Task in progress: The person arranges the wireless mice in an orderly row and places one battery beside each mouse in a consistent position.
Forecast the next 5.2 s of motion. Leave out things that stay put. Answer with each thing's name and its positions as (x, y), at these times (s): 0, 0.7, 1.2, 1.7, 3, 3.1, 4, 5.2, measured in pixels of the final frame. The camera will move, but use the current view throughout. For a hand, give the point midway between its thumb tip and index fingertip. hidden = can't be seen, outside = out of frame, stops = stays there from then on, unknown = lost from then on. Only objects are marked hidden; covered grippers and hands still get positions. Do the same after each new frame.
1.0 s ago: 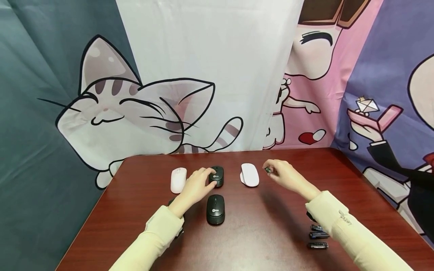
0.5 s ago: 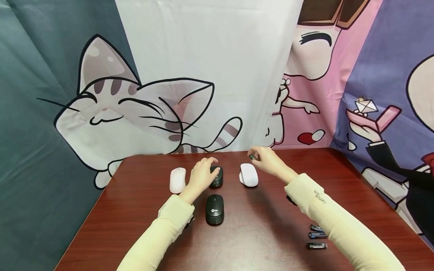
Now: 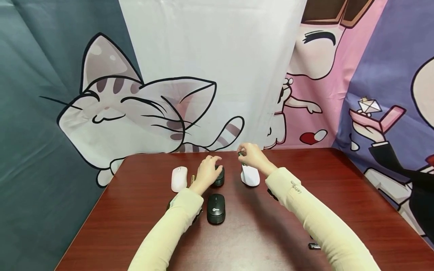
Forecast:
green battery: (241, 155) (234, 161) hidden hidden hidden hidden (227, 177) (227, 177)
left hand: (221, 163) (224, 172) stops

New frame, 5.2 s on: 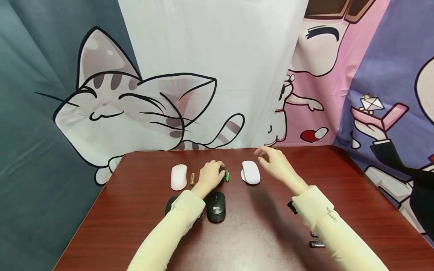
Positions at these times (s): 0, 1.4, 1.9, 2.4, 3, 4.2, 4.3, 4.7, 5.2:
black patterned battery: (322, 227) (322, 227) (322, 227) (311, 224) (299, 219) (292, 210) (292, 206) (288, 192) (280, 176)
left hand: (224, 169) (219, 185) (212, 190) (211, 191) (209, 192) (213, 194) (215, 193) (226, 192) (245, 184)
right hand: (258, 157) (290, 195) (302, 214) (309, 234) (297, 227) (292, 210) (291, 207) (288, 194) (280, 177)

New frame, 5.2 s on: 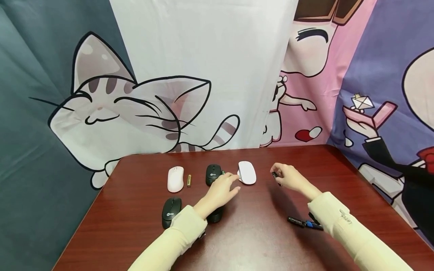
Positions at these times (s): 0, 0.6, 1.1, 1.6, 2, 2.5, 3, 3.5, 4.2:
black patterned battery: (275, 175) (269, 166) (263, 161) (262, 168) hidden hidden hidden hidden (259, 171)
left hand: (240, 184) (247, 166) (253, 168) (252, 171) stops
right hand: (275, 176) (267, 164) (263, 162) (260, 166) (262, 169) (258, 170) (257, 170) (258, 170) (262, 149)

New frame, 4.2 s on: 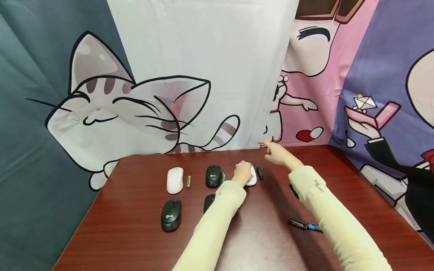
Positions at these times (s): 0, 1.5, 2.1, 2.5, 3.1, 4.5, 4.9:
black and silver battery: (298, 224) (298, 224) (298, 224) (292, 222) (291, 222) (249, 213) (215, 208)
left hand: (252, 173) (250, 185) (225, 195) (208, 201) (180, 201) (170, 209) (171, 207)
right hand: (263, 150) (285, 191) (290, 214) (291, 221) (291, 224) (245, 216) (212, 209)

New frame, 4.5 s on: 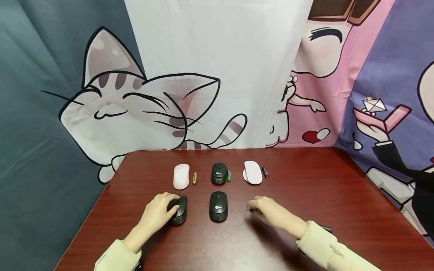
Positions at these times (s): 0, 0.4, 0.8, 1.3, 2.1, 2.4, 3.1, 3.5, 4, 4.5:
black and silver battery: (255, 211) (222, 205) (206, 205) (194, 206) (196, 211) (194, 214) (194, 213) (194, 212) stops
right hand: (252, 214) (220, 206) (198, 201) (186, 203) (191, 205) (189, 210) (188, 208) (188, 206) (183, 196) (196, 193)

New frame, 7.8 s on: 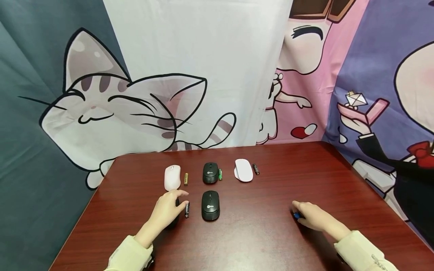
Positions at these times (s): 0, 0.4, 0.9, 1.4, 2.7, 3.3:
blue and black battery: (298, 216) (281, 212) (259, 202) (246, 198) (224, 198) (224, 204)
left hand: (187, 200) (193, 198) (209, 198) (218, 200) stops
right hand: (298, 219) (280, 215) (259, 206) (245, 202) (222, 197) (222, 202)

